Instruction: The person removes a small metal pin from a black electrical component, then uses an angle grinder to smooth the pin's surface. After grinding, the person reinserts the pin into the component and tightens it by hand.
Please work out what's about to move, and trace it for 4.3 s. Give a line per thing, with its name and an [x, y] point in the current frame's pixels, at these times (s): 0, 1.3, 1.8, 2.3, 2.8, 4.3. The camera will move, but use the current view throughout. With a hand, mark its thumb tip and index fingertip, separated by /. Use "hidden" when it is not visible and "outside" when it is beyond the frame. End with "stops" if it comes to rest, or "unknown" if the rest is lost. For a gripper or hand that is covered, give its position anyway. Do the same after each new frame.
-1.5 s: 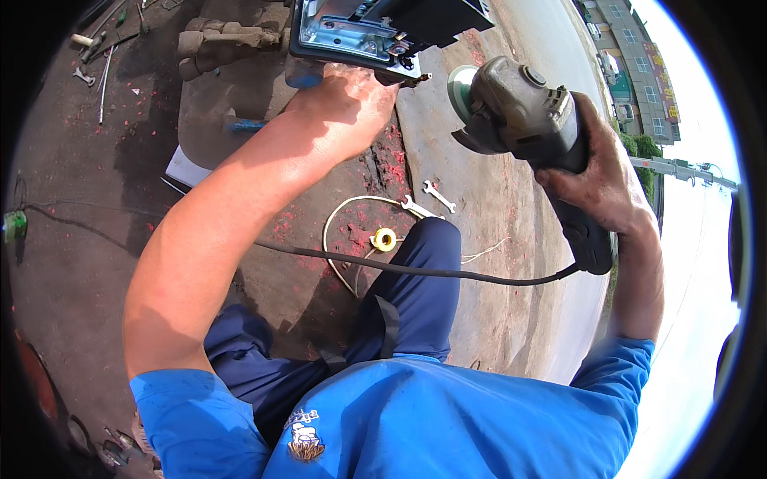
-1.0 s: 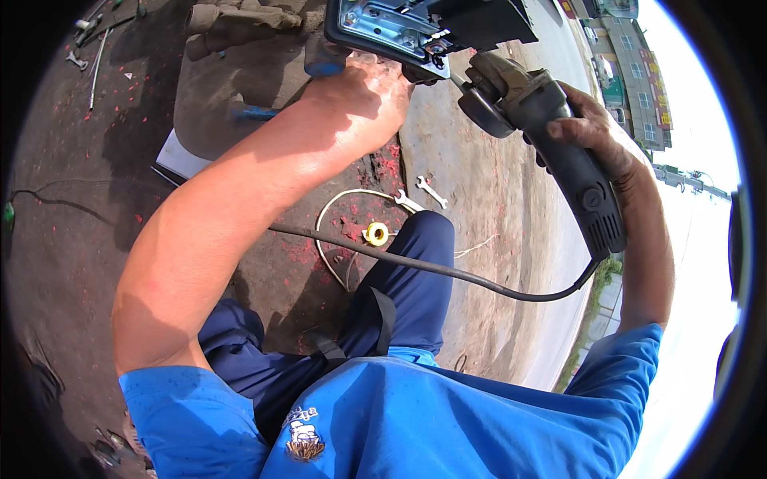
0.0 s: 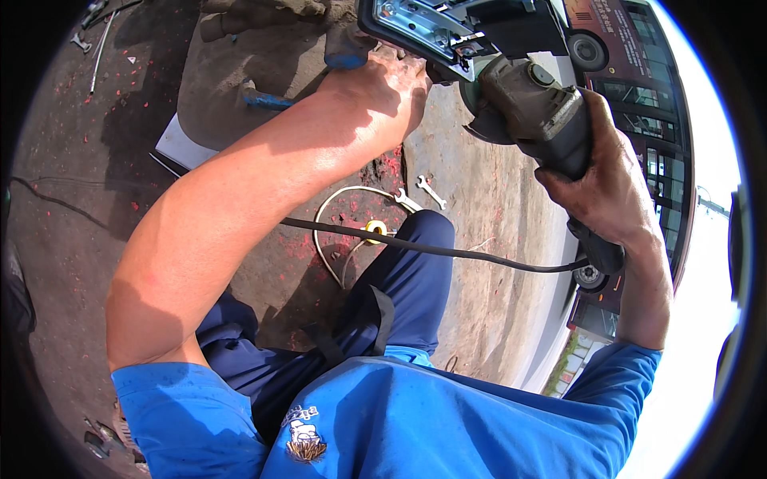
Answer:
corded angle grinder: [554, 132] [524, 133] [514, 136] [490, 189] [481, 164] [570, 123]
small brass pin fitting: hidden hidden [441, 73] [429, 68] [424, 69] [450, 76]
left hand: [408, 91]/[407, 88] [421, 80]/[404, 72] [419, 80]/[410, 68] [388, 85]/[422, 62] [382, 81]/[420, 61] [421, 82]/[418, 74]
right hand: [550, 163]/[567, 101] [514, 172]/[556, 115] [499, 173]/[543, 120] [505, 204]/[479, 159] [493, 177]/[468, 136] [578, 129]/[550, 75]

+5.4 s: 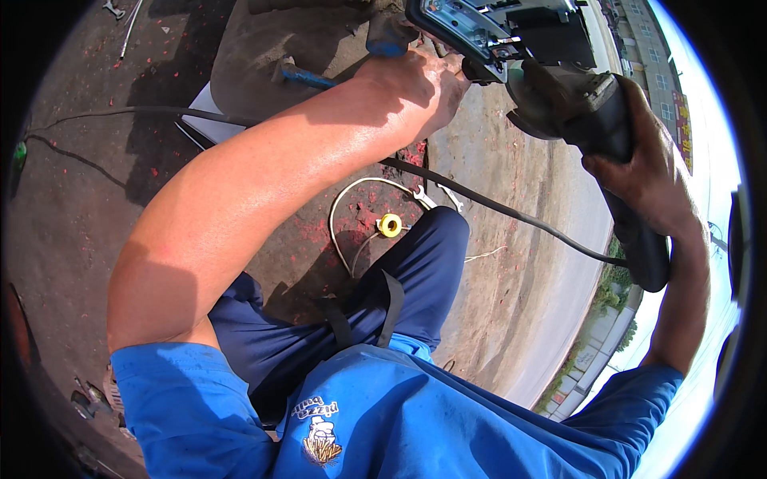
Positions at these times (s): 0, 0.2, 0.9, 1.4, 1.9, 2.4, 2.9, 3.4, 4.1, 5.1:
corded angle grinder: [596, 132] [585, 134] [557, 155] [474, 159] [482, 141] [484, 140] [481, 144] [484, 147] [523, 148] [569, 175]
small brass pin fitting: hidden hidden [476, 68] [460, 63] [455, 62] [450, 61] [452, 61] [455, 66] [461, 71] [475, 69]
left hand: [455, 85]/[448, 70] [452, 86]/[442, 77] [434, 78]/[442, 60] [411, 78]/[464, 58] [404, 80]/[461, 61] [396, 80]/[456, 63] [402, 83]/[457, 62] [407, 80]/[462, 64] [409, 78]/[459, 64] [418, 78]/[456, 61]
right hand: [585, 164]/[606, 71] [582, 172]/[595, 81] [526, 184]/[582, 148] [456, 180]/[490, 146] [455, 161]/[510, 132] [451, 160]/[511, 134] [461, 175]/[500, 129] [476, 176]/[494, 127] [543, 171]/[509, 120] [570, 182]/[567, 151]

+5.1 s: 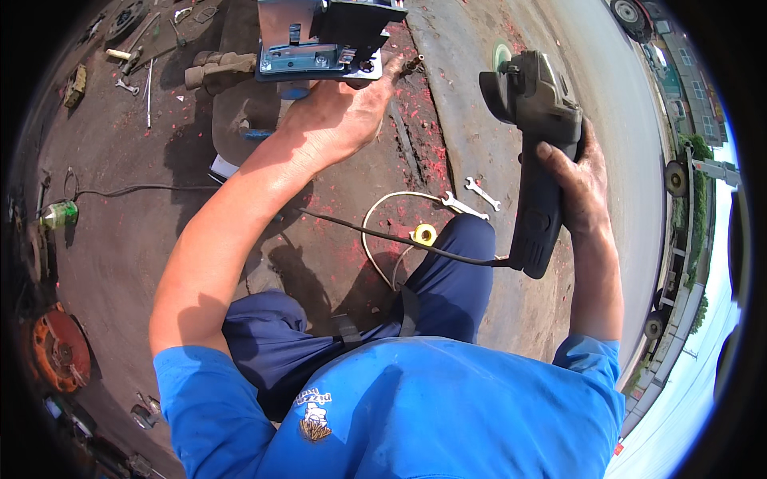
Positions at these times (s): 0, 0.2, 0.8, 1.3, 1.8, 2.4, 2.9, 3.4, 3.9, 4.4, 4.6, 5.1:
corded angle grinder: [545, 138] [540, 143] [524, 130] [515, 115] [525, 119] [515, 121] [519, 121] [512, 113] [539, 144] [541, 124] [543, 111] [546, 99]
small brass pin fitting: [411, 65] [386, 62] [414, 61] [418, 66] [420, 65] [414, 67] [419, 66] [414, 67] [408, 66] [406, 72] [416, 71] hidden
left hand: [359, 96]/[391, 65] [356, 104]/[369, 66] [373, 92]/[396, 74] [390, 78]/[395, 75] [389, 80]/[394, 76] [387, 82]/[390, 78] [388, 81]/[389, 79] [387, 81]/[387, 79] [361, 105]/[385, 67] [361, 104]/[379, 74] [386, 93]/[386, 85] [378, 106]/[380, 98]
right hand: [539, 145]/[543, 112] [547, 117]/[531, 118] [509, 155]/[531, 91] [503, 142]/[527, 80] [512, 147]/[534, 87] [501, 150]/[524, 85] [507, 154]/[524, 87] [502, 145]/[519, 77] [530, 162]/[543, 117] [541, 106]/[514, 98] [541, 95]/[524, 90] [531, 96]/[531, 51]

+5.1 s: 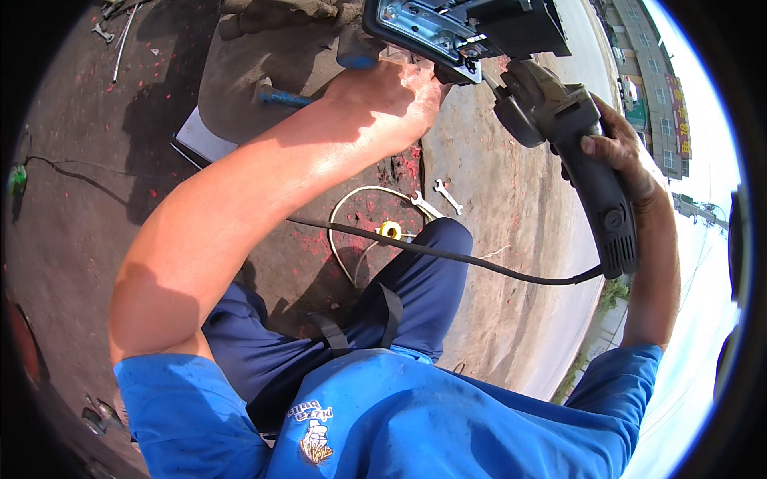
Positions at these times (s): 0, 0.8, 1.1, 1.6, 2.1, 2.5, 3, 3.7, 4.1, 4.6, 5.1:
corded angle grinder: [578, 141] [575, 131] [573, 132] [543, 137] [539, 136] [544, 139] [531, 140] [462, 145] [463, 142] [475, 144] [509, 155]
small brass pin fitting: hidden hidden hidden hidden hidden [472, 73] [452, 71] [423, 69] [428, 70] [436, 74] [441, 76]
left hand: [416, 100]/[415, 92] [424, 96]/[427, 80] [427, 97]/[433, 83] [433, 91]/[430, 86] [437, 94]/[431, 86] [443, 92]/[438, 73] [389, 87]/[437, 60] [386, 93]/[430, 68] [391, 90]/[437, 66] [398, 84]/[438, 67] [395, 84]/[437, 66]
right hand: [578, 141]/[568, 95] [566, 164]/[583, 83] [570, 177]/[593, 87] [543, 182]/[583, 114] [539, 182]/[578, 113] [530, 179]/[584, 127] [514, 174]/[565, 133] [434, 182]/[488, 134] [436, 178]/[488, 129] [466, 181]/[485, 125] [534, 170]/[493, 121]

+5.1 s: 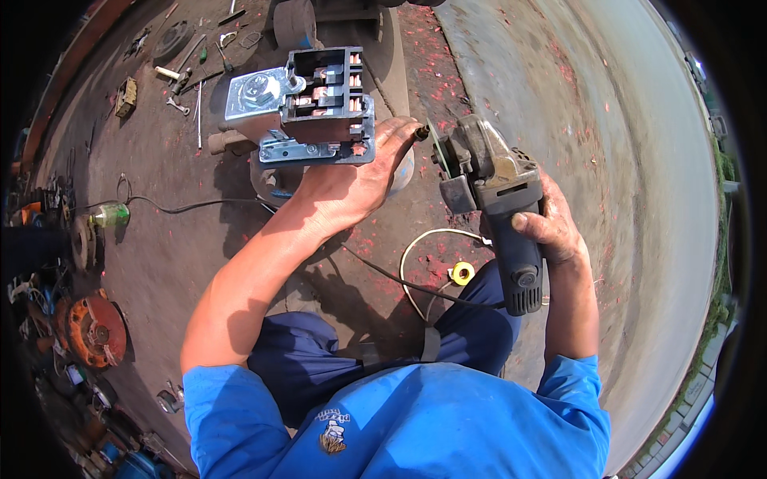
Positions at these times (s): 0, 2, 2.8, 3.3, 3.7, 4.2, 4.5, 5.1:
corded angle grinder: [503, 201] [122, 201] [173, 178] hidden hidden hidden hidden hidden
small brass pin fitting: [421, 133] hidden hidden [402, 126] [346, 142] [320, 142] [313, 143] [307, 163]
left hand: [378, 155]/[412, 126] [151, 229]/[142, 233] [183, 195]/[170, 201] [255, 218]/[255, 208] [330, 201]/[336, 179] [330, 202]/[337, 183] [324, 201]/[324, 177] [310, 232]/[304, 197]
right hand: [518, 219]/[495, 162] [317, 324]/[299, 289] [406, 235]/[415, 232] [397, 148]/[404, 124] [357, 161]/[363, 145] [338, 161]/[344, 148] [339, 166]/[332, 153] [329, 179]/[321, 166]

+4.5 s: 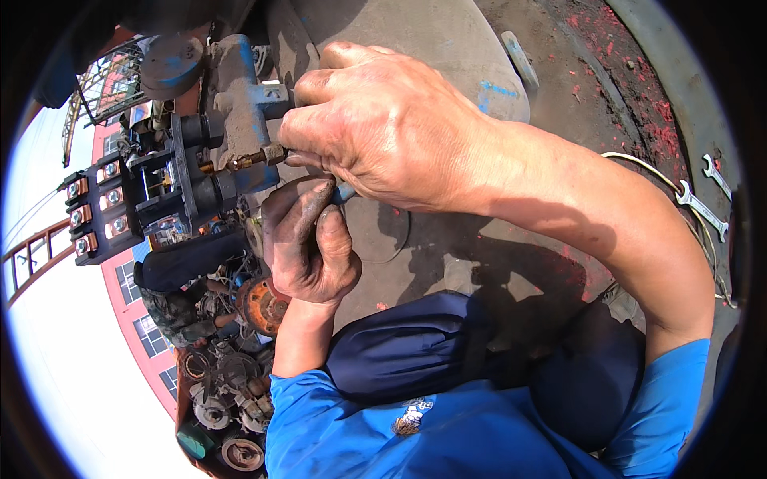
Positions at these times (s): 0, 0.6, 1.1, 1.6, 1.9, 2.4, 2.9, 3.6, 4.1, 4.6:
small brass pin fitting: [255, 158] [237, 199] [230, 192] [223, 185] [222, 184] [219, 181] [212, 193] stops
left hand: [334, 211]/[316, 181] [362, 241]/[343, 197] [369, 249]/[354, 209] [360, 225]/[331, 175] [320, 203]/[304, 171] [291, 190]/[250, 179] unknown
right hand: [322, 160]/[313, 143] [307, 188]/[294, 174] [294, 213]/[300, 170] [280, 194]/[292, 171] [252, 179]/[263, 162] [252, 180]/[252, 166] [250, 188]/[262, 187] [244, 175]/[258, 179] [250, 178]/[254, 184] [248, 177]/[250, 182]

